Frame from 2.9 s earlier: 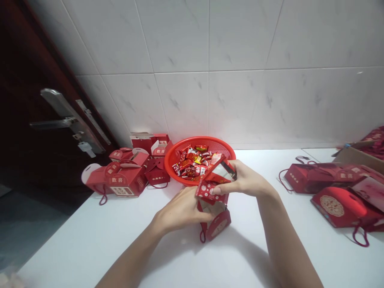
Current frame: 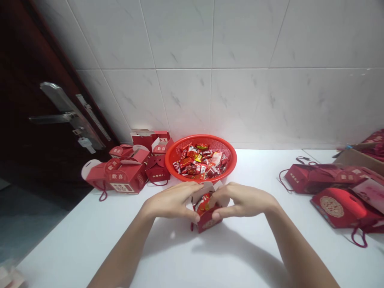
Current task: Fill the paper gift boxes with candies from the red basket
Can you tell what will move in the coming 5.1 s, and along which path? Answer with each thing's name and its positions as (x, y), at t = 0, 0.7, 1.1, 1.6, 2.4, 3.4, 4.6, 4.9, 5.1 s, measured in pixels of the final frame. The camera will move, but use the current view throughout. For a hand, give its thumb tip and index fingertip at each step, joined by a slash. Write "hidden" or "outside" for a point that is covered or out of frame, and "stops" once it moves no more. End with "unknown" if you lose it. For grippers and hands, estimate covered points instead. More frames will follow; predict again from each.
red gift box with ribbon and gold lettering: (208, 214) (207, 212) (205, 211) (206, 214) (224, 221) (225, 243) (233, 241) (240, 232) (254, 226)
left hand: (204, 221)/(209, 200) (196, 203)/(207, 195) (192, 202)/(199, 195) (201, 199)/(194, 209) (222, 215)/(211, 208) (227, 208)/(226, 187) (233, 199)/(228, 207) (238, 223)/(235, 212) (237, 217)/(240, 196)
right hand: (209, 216)/(207, 218) (225, 225)/(226, 225) (218, 226)/(218, 224) (216, 204)/(217, 204) (235, 202)/(236, 195) (231, 211)/(222, 208) (223, 212)/(224, 197) (239, 197)/(239, 190) (263, 191)/(264, 183)

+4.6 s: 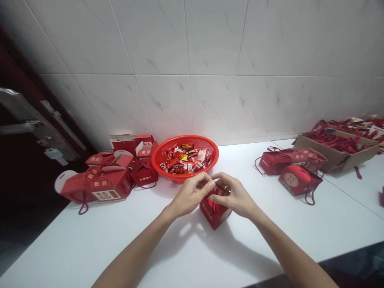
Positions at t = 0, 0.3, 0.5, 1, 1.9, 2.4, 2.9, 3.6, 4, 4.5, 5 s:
red gift box with ribbon and gold lettering: (215, 208) (220, 201) (228, 194) (281, 178) (297, 178) stops
red gift box with white label: (109, 184) (109, 184) (109, 184) (109, 184) (109, 184) (108, 184) (149, 189) (203, 197) (201, 200) stops
left hand: (215, 182)/(212, 190) (222, 202)/(219, 195) (220, 197)/(222, 181) (212, 191)/(215, 183) (171, 168)/(173, 161) (81, 169)/(82, 168) unknown
right hand: (208, 195)/(209, 183) (219, 179)/(219, 175) (236, 171)/(238, 166) (287, 164)/(287, 160) (278, 183)/(277, 181) (246, 181)/(245, 180) (214, 196)/(210, 198) (210, 197)/(205, 183) (196, 201)/(200, 188) (206, 196)/(200, 196) (202, 206)/(206, 206)

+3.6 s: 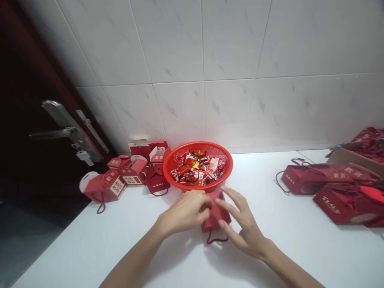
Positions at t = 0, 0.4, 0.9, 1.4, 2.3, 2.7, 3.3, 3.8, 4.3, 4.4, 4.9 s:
handful of wrapped candies: hidden hidden hidden hidden hidden hidden (211, 160) (221, 156) stops
left hand: (203, 209)/(207, 216) (196, 206)/(202, 216) (197, 207)/(204, 203) (191, 210)/(203, 194) (196, 171)/(199, 172) (201, 188)/(209, 176) (203, 186)/(206, 179) (209, 167)/(207, 164) (202, 166)/(203, 163) (201, 165)/(202, 164) (204, 173)/(211, 166)
right hand: (222, 218)/(217, 201) (206, 218)/(211, 203) (217, 215)/(211, 214) (212, 228)/(217, 228) (215, 160)/(214, 162) (208, 185)/(208, 175) (214, 164)/(213, 163) (220, 148)/(221, 149) (220, 149)/(217, 150) (219, 151)/(218, 150) (218, 153)/(220, 151)

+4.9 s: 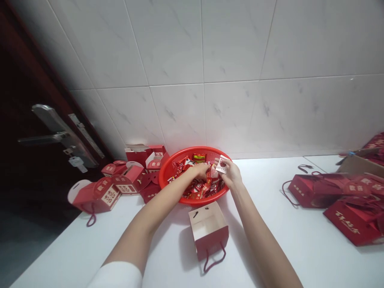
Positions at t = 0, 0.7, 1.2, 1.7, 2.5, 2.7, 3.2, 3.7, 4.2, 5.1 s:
handful of wrapped candies: (223, 166) (221, 165) (222, 162) (221, 160) (222, 162) (222, 162) (221, 162) (218, 161) stops
left hand: (204, 181)/(212, 173) (211, 165)/(204, 163) (217, 167)/(213, 165) (219, 156)/(217, 159) (199, 176)/(202, 170) (203, 174)/(201, 172) (203, 164)/(197, 165) (204, 160)/(202, 161) (212, 156)/(216, 159) (211, 156)/(209, 159)
right hand: (219, 161)/(221, 158) (215, 162)/(219, 159) (215, 161)/(220, 157) (216, 156)/(220, 157) (218, 158)/(223, 156) (218, 158)/(221, 155) (218, 157)/(220, 155) (214, 157)/(217, 156) (214, 160)/(216, 156) (211, 160)/(215, 157)

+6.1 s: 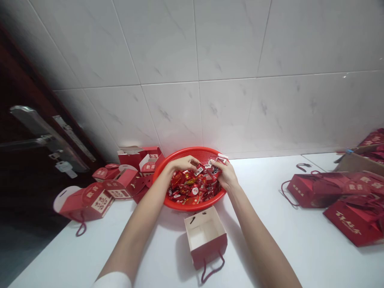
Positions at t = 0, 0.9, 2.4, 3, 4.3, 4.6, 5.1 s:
red gift box with white label: (206, 237) (206, 237) (206, 237) (206, 246) (203, 252) stops
handful of wrapped candies: (215, 166) (215, 167) (215, 192) (204, 214) (195, 260) (198, 254) (194, 260)
left hand: (197, 173)/(201, 172) (192, 188)/(192, 184) (197, 224)/(191, 235) (190, 259)/(198, 230) (184, 267)/(192, 246) (183, 267)/(194, 238) (185, 269)/(196, 242)
right hand: (210, 161)/(214, 158) (211, 160)/(214, 158) (208, 198)/(204, 185) (198, 230)/(193, 223) (211, 248)/(197, 248) (210, 233)/(197, 230) (210, 266)/(211, 281)

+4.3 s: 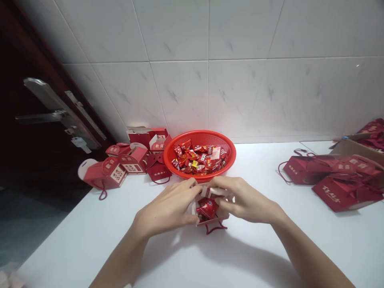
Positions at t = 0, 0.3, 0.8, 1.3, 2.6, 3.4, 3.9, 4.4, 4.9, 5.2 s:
red gift box with white label: (210, 208) (208, 208) (208, 209) (209, 209) (211, 206) (212, 205) (220, 202) (286, 190) (323, 190) (326, 186)
left hand: (196, 215)/(202, 202) (196, 214)/(203, 197) (197, 216)/(205, 200) (197, 216)/(204, 198) (206, 208)/(202, 210) (211, 199)/(216, 186) (220, 199)/(218, 192) (217, 196)/(219, 188) (175, 174)/(176, 168) (140, 162)/(138, 157)
right hand: (219, 200)/(209, 199) (217, 194)/(206, 192) (217, 216)/(218, 225) (211, 212)/(209, 216) (230, 198)/(225, 194) (221, 214)/(217, 196) (217, 213)/(220, 197) (285, 191)/(292, 183) (326, 185)/(333, 178) (317, 178)/(330, 167)

